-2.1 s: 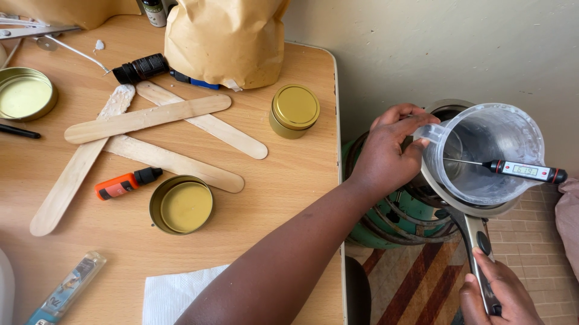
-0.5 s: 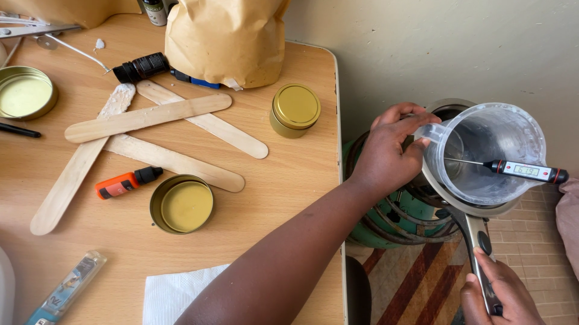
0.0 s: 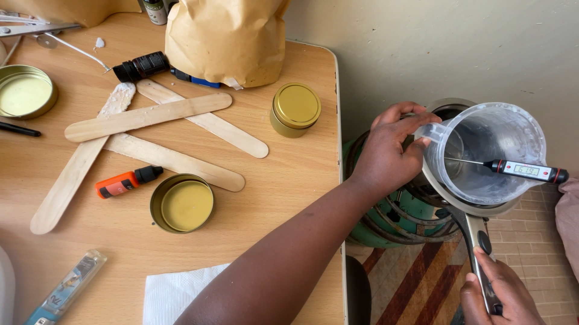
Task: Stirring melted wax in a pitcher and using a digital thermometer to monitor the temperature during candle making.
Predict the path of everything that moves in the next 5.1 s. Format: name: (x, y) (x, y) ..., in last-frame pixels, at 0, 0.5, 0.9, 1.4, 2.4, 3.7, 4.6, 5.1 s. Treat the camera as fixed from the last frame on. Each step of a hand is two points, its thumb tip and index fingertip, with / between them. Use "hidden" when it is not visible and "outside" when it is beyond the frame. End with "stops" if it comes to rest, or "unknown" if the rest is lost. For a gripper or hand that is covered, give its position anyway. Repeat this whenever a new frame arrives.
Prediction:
clear plastic pitcher: (489, 153) (488, 154) (489, 154) (488, 154) (487, 157) (486, 147) (484, 145) (482, 144)
digital probe thermometer: (524, 170) (524, 170) (525, 170) (525, 170) (526, 173) (526, 160) (524, 156) (522, 155)
right hand: (472, 277)/(476, 249) (471, 277)/(476, 250) (472, 278)/(477, 250) (472, 277)/(477, 250) (477, 283)/(497, 251) (500, 278)/(508, 265) (549, 296)/(522, 268) (402, 241)/(411, 239)

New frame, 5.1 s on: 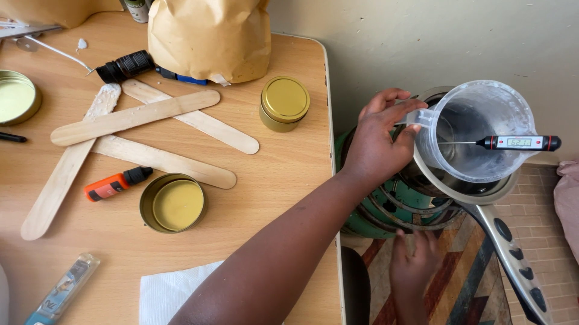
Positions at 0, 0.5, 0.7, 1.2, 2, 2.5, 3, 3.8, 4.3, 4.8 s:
clear plastic pitcher: (477, 133) (475, 131) (487, 133) (515, 152) (534, 205) hidden hidden hidden hidden hidden
digital probe thermometer: (517, 143) (514, 141) (526, 145) (557, 167) outside hidden hidden hidden hidden hidden
steel saucepan with long handle: (465, 176) (465, 176) (465, 176) (465, 176) (461, 201) outside outside outside stops
white paper towel: (170, 293) (170, 293) (170, 293) (170, 293) (170, 293) (170, 293) (170, 293) (170, 293) (170, 293) outside
left hand: (411, 129)/(426, 107) (409, 128)/(424, 106) (413, 125)/(425, 104) (416, 130)/(431, 110) (416, 148)/(429, 127) (295, 177)/(320, 149) unknown
right hand: (401, 233)/(410, 230) (386, 201)/(408, 189) (388, 206)/(404, 195) (562, 267)/(488, 252) (472, 290)/(460, 281) outside outside outside unknown

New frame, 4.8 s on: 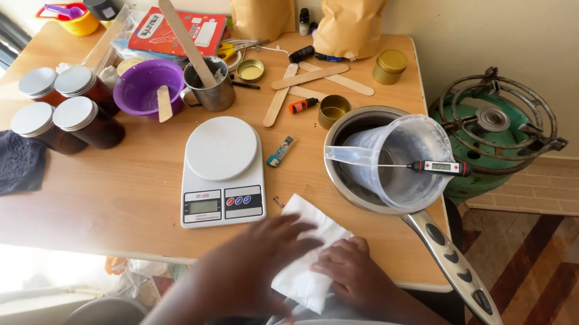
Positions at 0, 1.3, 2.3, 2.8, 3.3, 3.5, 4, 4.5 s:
clear plastic pitcher: (403, 162) (403, 162) (410, 146) (377, 134) (366, 139) (366, 142) stops
digital probe thermometer: (438, 167) (438, 167) (448, 154) (412, 132) (396, 138) (396, 141) (411, 155) (408, 153)
white paper towel: (312, 253) (252, 182) (262, 115) stops
left hand: (299, 315)/(325, 249) (239, 192)/(229, 181) (373, 120)/(353, 136) (329, 117)/(315, 133) (333, 122)/(323, 141) (334, 127)/(320, 143) stops
right hand: (337, 277)/(312, 268) (346, 281)/(327, 272) (341, 285)/(330, 286) (340, 277)/(327, 280) unknown

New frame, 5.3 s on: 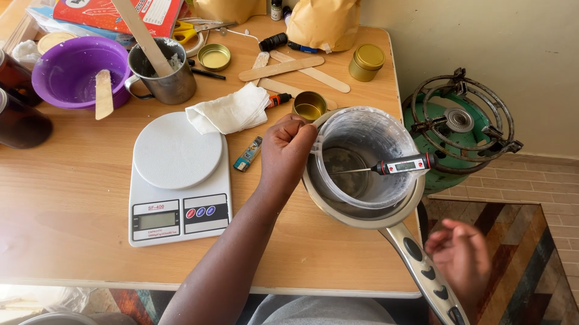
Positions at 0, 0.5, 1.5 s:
right hand: (457, 233)/(446, 226) (398, 257)/(393, 253) (392, 255)/(388, 248)

